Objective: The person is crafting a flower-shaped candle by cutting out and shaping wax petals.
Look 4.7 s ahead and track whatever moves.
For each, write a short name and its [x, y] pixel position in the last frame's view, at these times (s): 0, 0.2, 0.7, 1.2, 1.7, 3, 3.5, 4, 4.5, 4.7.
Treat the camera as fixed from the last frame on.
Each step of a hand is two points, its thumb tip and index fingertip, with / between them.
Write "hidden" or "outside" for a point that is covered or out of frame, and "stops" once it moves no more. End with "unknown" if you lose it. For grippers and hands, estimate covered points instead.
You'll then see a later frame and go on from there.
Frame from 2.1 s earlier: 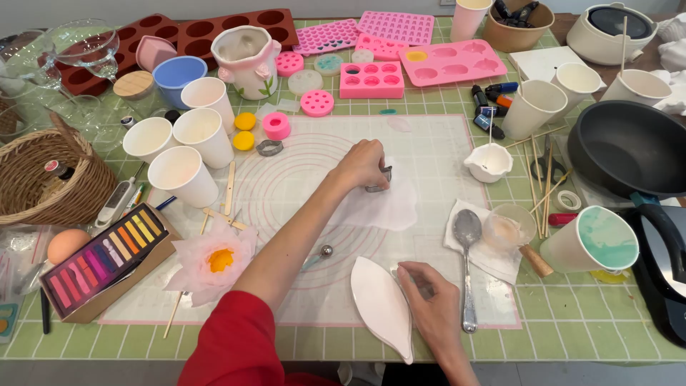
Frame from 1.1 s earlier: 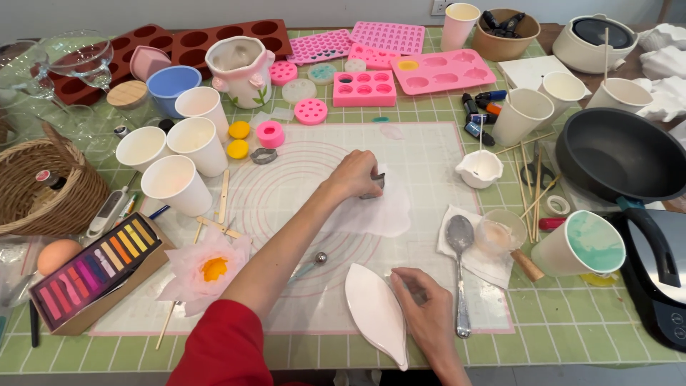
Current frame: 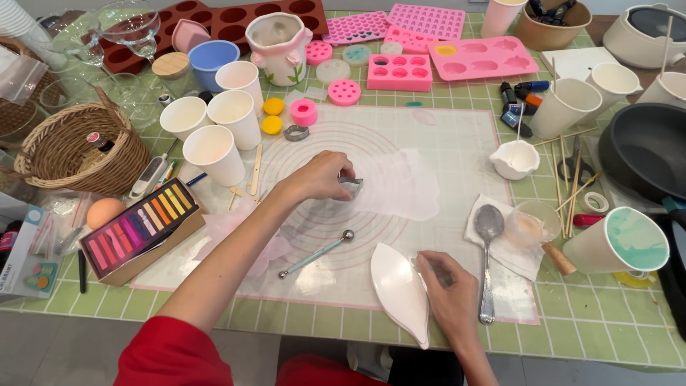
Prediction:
large metal petal cutter: [350, 188] [352, 188] [354, 188] [354, 187] [353, 188] [385, 190] [385, 191] [384, 189] [392, 163] [413, 182]
left hand: [346, 200]/[348, 180] [347, 201]/[349, 180] [347, 201]/[352, 180] [349, 199]/[351, 178] [348, 196]/[352, 179] [379, 203]/[379, 184] [379, 203]/[381, 184] [377, 199]/[380, 184] [391, 173]/[389, 153] [410, 190]/[409, 174]

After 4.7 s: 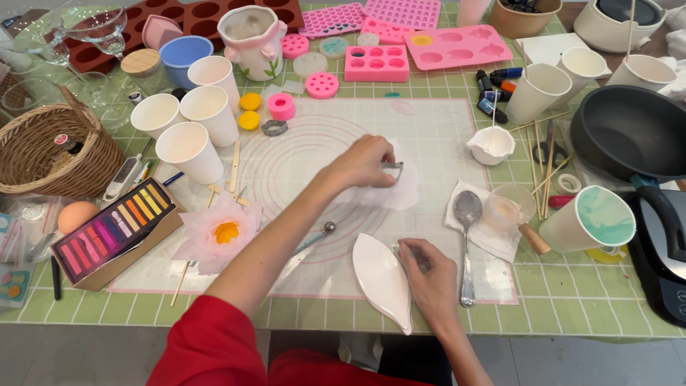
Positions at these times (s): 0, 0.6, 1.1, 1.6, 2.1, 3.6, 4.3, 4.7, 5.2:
large metal petal cutter: [392, 172] [398, 180] [397, 182] [398, 182] [397, 128] hidden [269, 160] stops
small metal petal cutter: [274, 128] [274, 128] [274, 128] [274, 128] [274, 128] [327, 126] [413, 157] stops
left hand: [390, 180]/[388, 163] [394, 191]/[393, 175] [393, 195]/[392, 176] [396, 194]/[394, 175] [398, 141]/[395, 121] [331, 122]/[324, 115] [404, 161]/[403, 158] stops

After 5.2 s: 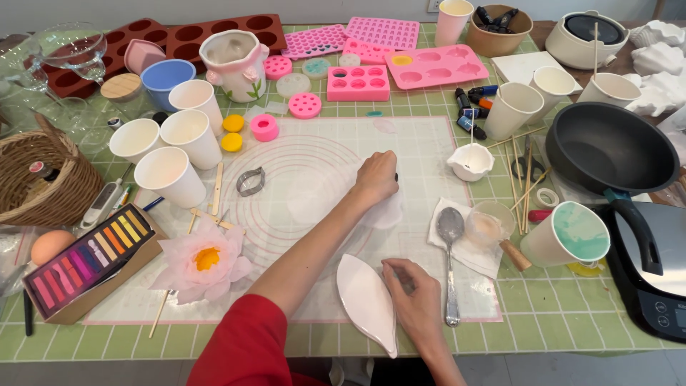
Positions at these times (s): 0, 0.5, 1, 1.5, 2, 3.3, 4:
small metal petal cutter: [394, 178] [394, 173] [391, 180] [393, 212] [396, 209] [325, 138] [272, 156]
thin pale pink wax sheet: [378, 212] [378, 212] [378, 212] [378, 212] [378, 212] [378, 212] [361, 198]
left hand: [388, 182]/[387, 174] [393, 181]/[384, 171] [395, 179]/[387, 172] [393, 211]/[389, 202] [389, 208]/[388, 203] [322, 131]/[320, 129] [361, 152]/[369, 146]

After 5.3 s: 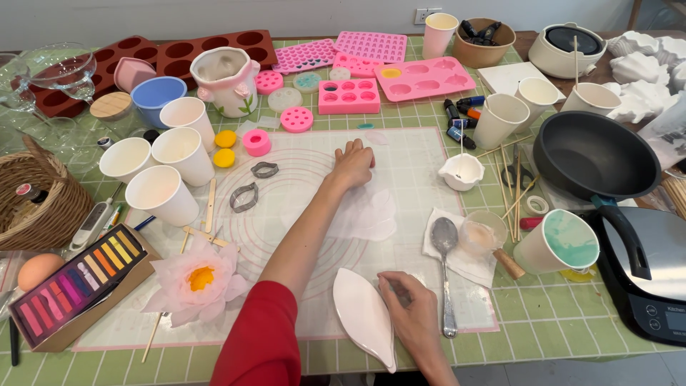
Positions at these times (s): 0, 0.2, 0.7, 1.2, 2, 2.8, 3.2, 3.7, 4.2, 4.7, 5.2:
thin pale pink wax sheet: [361, 210] [361, 210] [362, 210] [361, 208] [345, 207] [310, 215] [273, 198] [360, 172] [480, 171] [536, 204] [519, 211]
left hand: [359, 175]/[369, 169] [361, 174]/[371, 171] [359, 176]/[371, 168] [361, 169]/[368, 169] [357, 159]/[357, 156] [314, 142]/[312, 142] [278, 103]/[273, 104] [365, 82]/[362, 83] [472, 183]/[478, 133] [523, 203]/[522, 183] [525, 191]/[513, 176]
right hand: [382, 284]/[381, 274] [383, 284]/[382, 275] [382, 284]/[382, 274] [382, 283]/[382, 274] [386, 281]/[386, 266] [367, 210]/[363, 210] [334, 192]/[333, 184] [374, 168]/[369, 156] [493, 158]/[487, 127] [555, 186]/[513, 178] [531, 196]/[514, 184]

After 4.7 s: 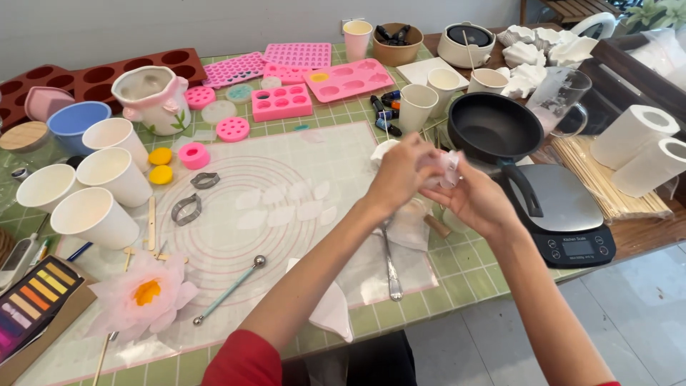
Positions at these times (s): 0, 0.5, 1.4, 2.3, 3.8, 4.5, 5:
thin pale pink wax sheet: [446, 168] [435, 177] [432, 170] [423, 204] [419, 206] [420, 150] [393, 161]
small glass pot with wooden handle: [413, 211] [413, 211] hidden [415, 210] [420, 207] [421, 151] [394, 163]
left hand: [441, 171]/[437, 155] [438, 160]/[430, 150] [434, 175]/[434, 158] [419, 198]/[420, 189] [317, 166]/[316, 163] [296, 242]/[295, 238] [297, 229]/[298, 227]
right hand: [462, 153]/[431, 153] [447, 165]/[434, 158] [433, 182]/[418, 177] [449, 226]/[448, 221] [437, 235]/[444, 227] [436, 175]/[441, 171] [404, 179]/[409, 175]

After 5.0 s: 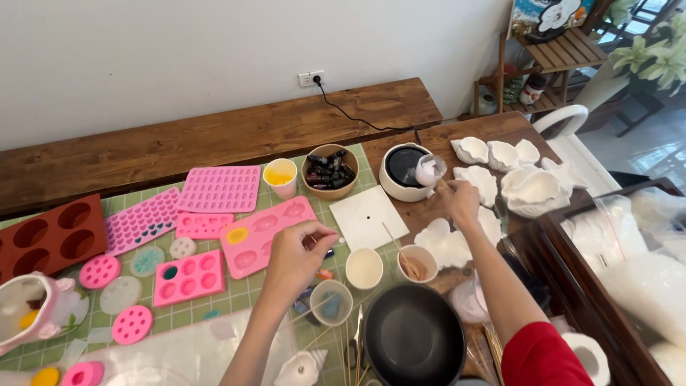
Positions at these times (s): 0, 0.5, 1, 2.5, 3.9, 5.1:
thin pale pink wax sheet: [429, 168] [395, 163] [395, 163] [440, 67] stops
small glass pot with wooden handle: [430, 170] [396, 164] [396, 163] [441, 68] stops
left hand: [334, 239]/[334, 236] [341, 229]/[342, 227] [342, 227]/[343, 227] [268, 237]/[267, 235] [257, 214]/[265, 201] [262, 203]/[268, 199]
right hand: [439, 188]/[445, 184] [406, 186]/[418, 175] [413, 204]/[419, 192] [507, 205]/[509, 197] [297, 323]/[323, 277] [293, 345]/[322, 297]

